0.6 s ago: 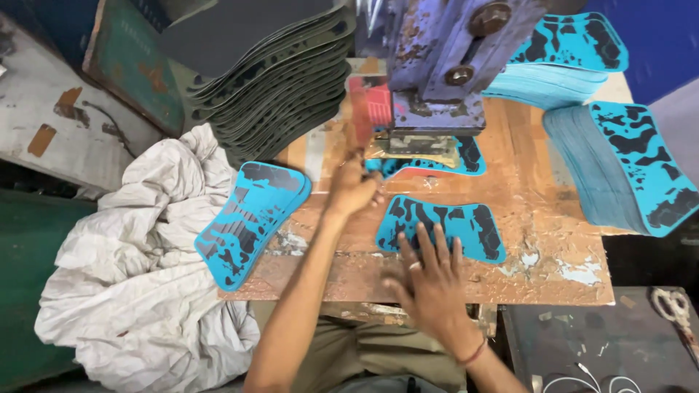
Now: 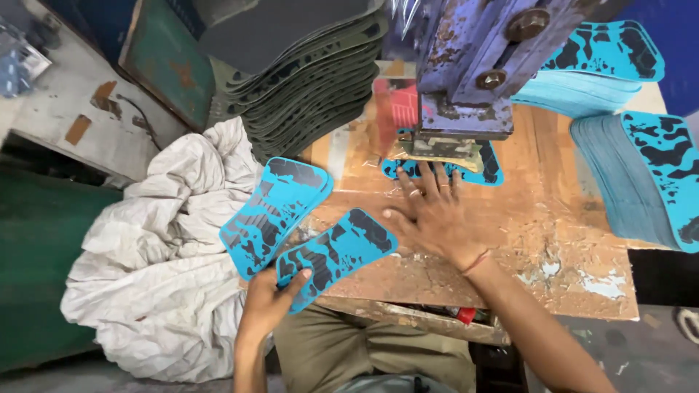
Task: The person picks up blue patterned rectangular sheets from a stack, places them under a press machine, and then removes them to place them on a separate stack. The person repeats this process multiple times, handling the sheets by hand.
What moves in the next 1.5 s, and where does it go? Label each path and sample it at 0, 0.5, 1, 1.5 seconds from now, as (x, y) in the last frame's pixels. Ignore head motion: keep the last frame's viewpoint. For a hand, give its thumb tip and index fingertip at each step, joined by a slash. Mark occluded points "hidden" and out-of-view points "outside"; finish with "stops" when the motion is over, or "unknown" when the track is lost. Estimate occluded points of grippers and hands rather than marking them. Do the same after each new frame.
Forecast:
blue and black patterned sheet: (333, 257) (269, 213) (275, 214) (275, 212)
left hand: (307, 272)/(307, 265) (243, 239)/(246, 237) (296, 229)/(245, 169) (288, 232)/(259, 183)
right hand: (387, 212)/(402, 169) (394, 262)/(399, 222) stops

